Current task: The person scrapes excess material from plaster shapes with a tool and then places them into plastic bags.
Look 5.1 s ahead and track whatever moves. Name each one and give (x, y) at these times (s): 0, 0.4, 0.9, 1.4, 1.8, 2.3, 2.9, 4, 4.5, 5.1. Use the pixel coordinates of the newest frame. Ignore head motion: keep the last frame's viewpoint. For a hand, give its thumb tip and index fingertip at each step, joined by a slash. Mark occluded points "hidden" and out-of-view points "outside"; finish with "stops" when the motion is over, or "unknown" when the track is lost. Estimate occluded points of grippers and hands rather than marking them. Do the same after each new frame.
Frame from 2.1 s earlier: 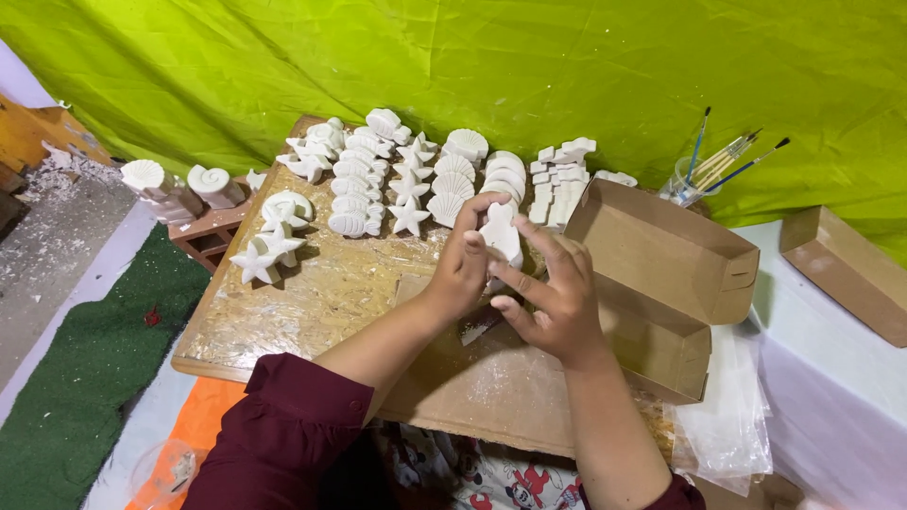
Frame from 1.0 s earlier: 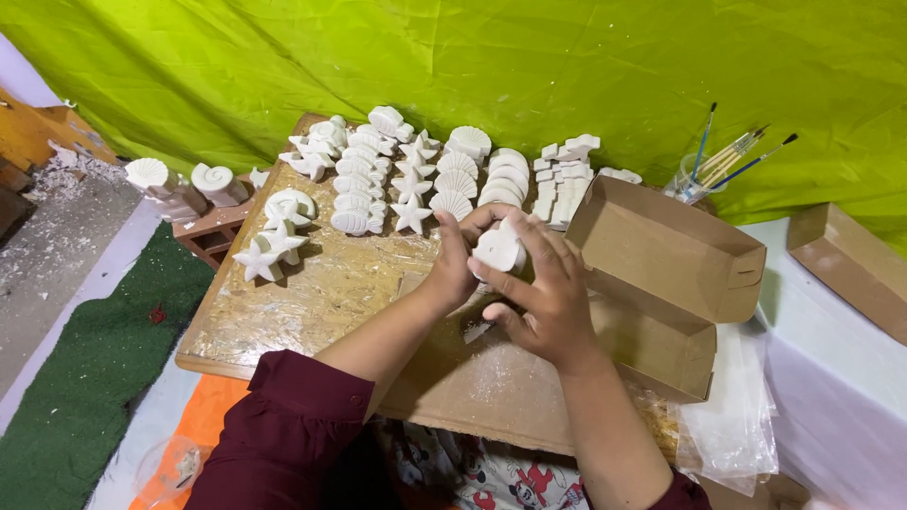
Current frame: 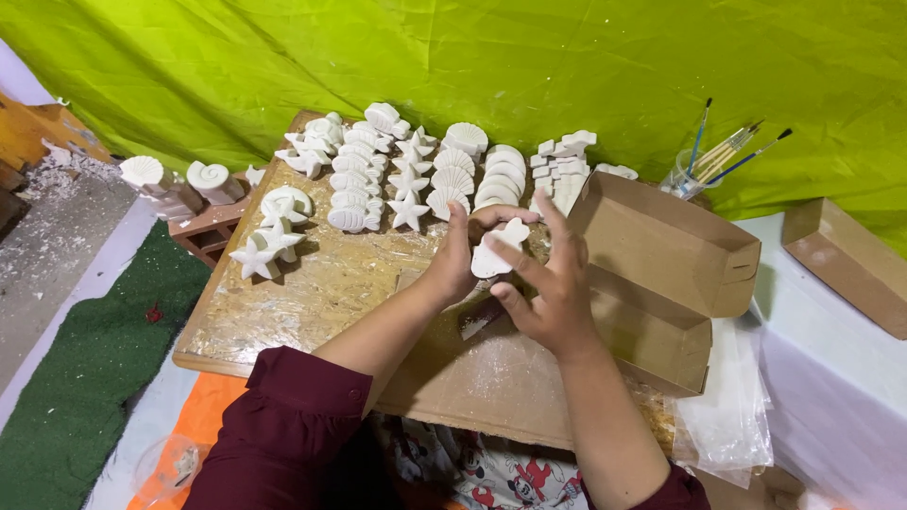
white plaster fish: (499, 249) (495, 230) (528, 230) (543, 252) (553, 255) (547, 259) (557, 287) (543, 301) (540, 287) (536, 267)
left hand: (455, 195)/(536, 212) (437, 205)/(509, 198) (503, 215)/(521, 197) (513, 224)/(512, 230) (537, 268)/(538, 213) (491, 208)/(511, 242) (524, 309)/(573, 274) (539, 286)/(554, 221) (535, 311)/(553, 204) (508, 229)/(538, 196)
right hand: (494, 287)/(486, 242) (495, 279)/(525, 206) (526, 248)/(529, 211) (573, 252)/(543, 236) (582, 241)/(545, 244) (579, 240)/(544, 255) (571, 242)/(562, 276) (555, 267)/(542, 294) (555, 232)/(546, 271) (564, 240)/(544, 268)

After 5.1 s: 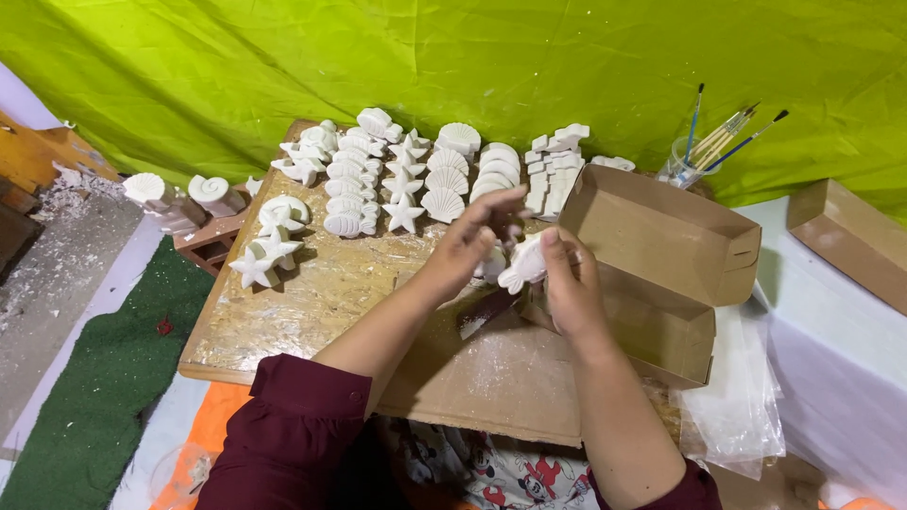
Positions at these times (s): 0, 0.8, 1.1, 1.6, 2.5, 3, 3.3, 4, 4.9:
white plaster fish: (527, 262) (430, 208) (323, 217) (261, 235) (291, 230) (414, 228) (477, 252) (492, 214) (524, 227)
clear plastic bag: hidden hidden hidden (559, 304) (589, 306) (749, 285) (798, 195) (507, 197) (533, 232)
left hand: (493, 225)/(525, 191) (417, 207)/(426, 190) (342, 223)/(322, 203) (274, 237)/(253, 215) (277, 226)/(282, 207) (420, 239)/(424, 218) (473, 259)/(491, 241) (500, 218)/(502, 192) (538, 240)/(539, 209)
right hand: (553, 233)/(535, 263) (452, 233)/(456, 229) (434, 220)/(424, 198) (558, 310)/(557, 281) (638, 291)/(627, 290) (781, 349)/(778, 345) (660, 304)/(670, 302) (508, 267)/(515, 269) (519, 268)/(548, 246)

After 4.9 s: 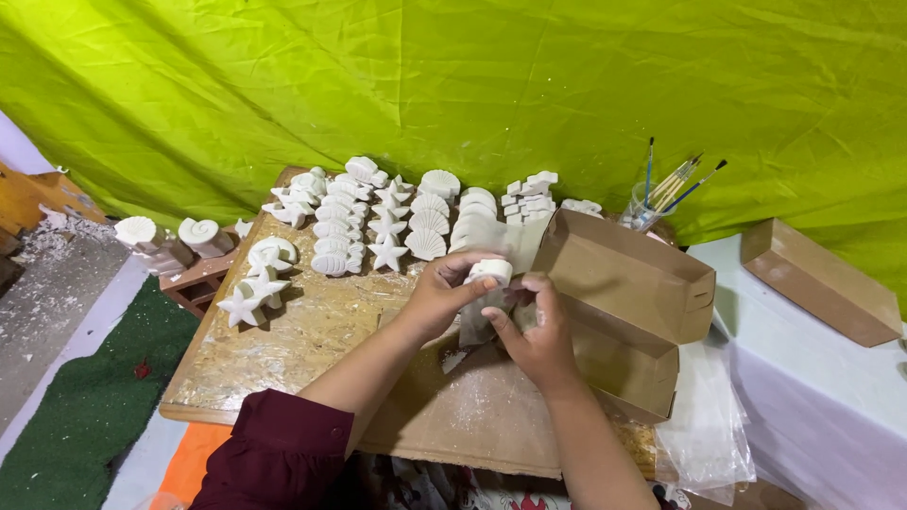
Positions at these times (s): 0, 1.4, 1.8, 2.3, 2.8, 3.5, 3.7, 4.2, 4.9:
white plaster fish: (490, 272) (580, 271) (553, 272) (546, 274) (522, 293) (520, 322) (519, 315) (529, 305) (509, 280)
clear plastic bag: (499, 276) (464, 351) (489, 366) (487, 370) (481, 364) (507, 392) (499, 386) (484, 357) (479, 343)
left hand: (503, 283)/(503, 255) (508, 292)/(510, 281) (513, 303)/(509, 289) (513, 302)/(508, 293) (509, 293)/(500, 284) (508, 296)/(499, 287) (496, 271)/(497, 267) (508, 290)/(503, 293) (498, 273)/(491, 245)
right hand: (487, 309)/(513, 289) (595, 280)/(608, 253) (559, 280)/(580, 254) (549, 278)/(572, 252) (526, 291)/(536, 264) (517, 309)/(507, 288) (519, 300)/(512, 281) (535, 291)/(530, 271) (515, 301)/(530, 267)

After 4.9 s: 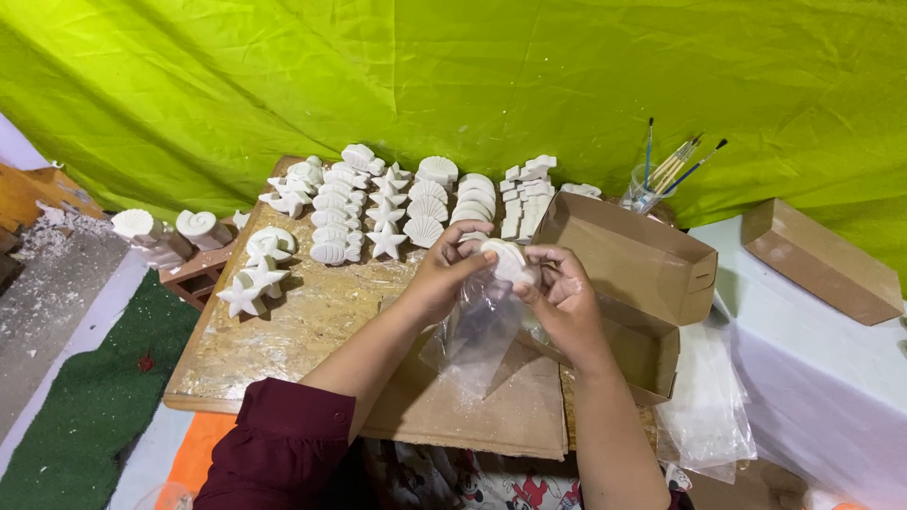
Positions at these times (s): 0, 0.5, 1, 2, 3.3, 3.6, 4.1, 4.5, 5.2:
white plaster fish: (507, 262) (503, 280) (490, 276) (495, 288) (493, 306) (511, 284) (504, 297) (491, 302) (486, 313)
clear plastic bag: (479, 326) (492, 323) (495, 315) (501, 309) (491, 303) (514, 284) (504, 276) (507, 271) (512, 283)
left hand: (496, 255)/(490, 227) (492, 249)/(495, 242) (483, 238)/(477, 236) (475, 239)/(471, 239) (465, 260)/(458, 259) (493, 254)/(490, 219) (483, 246)/(487, 248) (487, 250)/(488, 249) (485, 252)/(496, 255)
right hand: (514, 283)/(528, 249) (531, 265)/(534, 266) (479, 305)/(509, 257) (494, 325)/(509, 267) (497, 347)/(495, 316) (505, 319)/(506, 289) (496, 308)/(508, 282) (488, 308)/(510, 325) (562, 269)/(569, 277)

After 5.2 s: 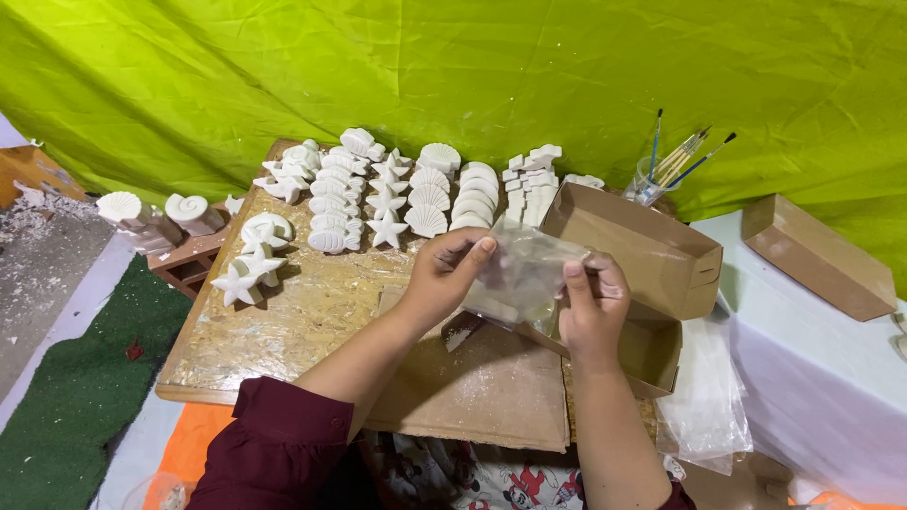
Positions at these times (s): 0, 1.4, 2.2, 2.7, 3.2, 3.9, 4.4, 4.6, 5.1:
white plaster fish: (493, 306) (508, 333) (509, 378) (503, 378) stops
clear plastic bag: (520, 276) (525, 301) (504, 403) (503, 399) (500, 398) (502, 385) (503, 383) stops
left hand: (494, 244)/(505, 248) (492, 277)/(501, 271) (472, 409)/(481, 374) (479, 423)/(489, 399) (468, 446)/(479, 400) (471, 403)/(461, 402) (486, 393)/(459, 380) (479, 395)/(467, 354) (472, 389)/(469, 378)
right hand: (570, 262)/(577, 271) (593, 277)/(591, 275) (530, 427)/(536, 407) (509, 468)/(506, 432) (512, 451)/(512, 425) (523, 409)/(525, 397) (515, 412)/(508, 396) (515, 416)/(507, 404) (516, 406)/(508, 400)

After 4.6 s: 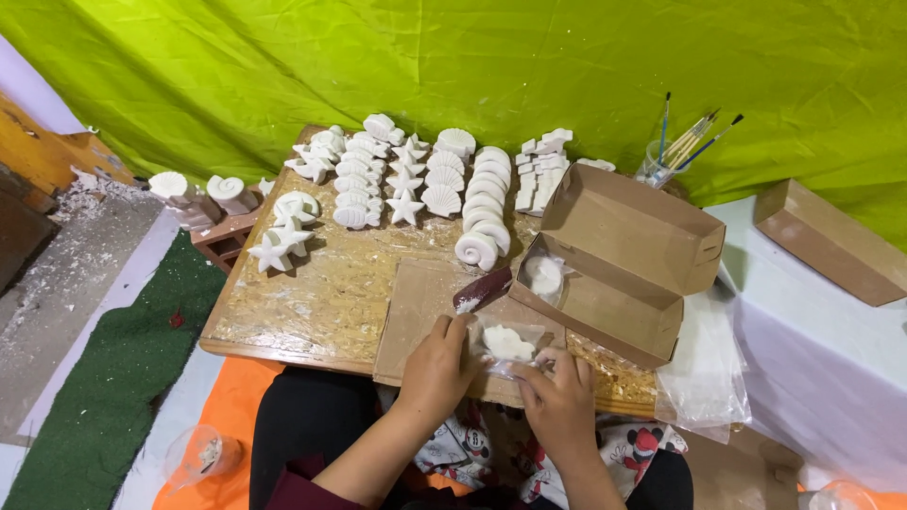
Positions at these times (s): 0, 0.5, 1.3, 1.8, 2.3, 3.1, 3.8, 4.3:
white plaster fish: (507, 343) (508, 338) (510, 337) (507, 339) (511, 336) (502, 329) (493, 329) (493, 340)
clear plastic bag: (506, 347) (507, 342) (510, 345) (507, 341) (513, 339) (498, 329) (493, 332) (494, 344)
left hand: (483, 359)/(473, 321) (476, 352)/(474, 341) (482, 346)/(482, 341) (488, 334)/(485, 322) (517, 374)/(515, 326) (486, 336)/(501, 339) (491, 355)/(494, 326) (488, 360)/(493, 329)
right hand: (517, 381)/(509, 368) (519, 371)/(511, 366) (513, 387)/(523, 358) (525, 367)/(527, 336) (531, 358)/(520, 339) (508, 344)/(506, 340) (499, 351)/(515, 317) (493, 358)/(493, 345)

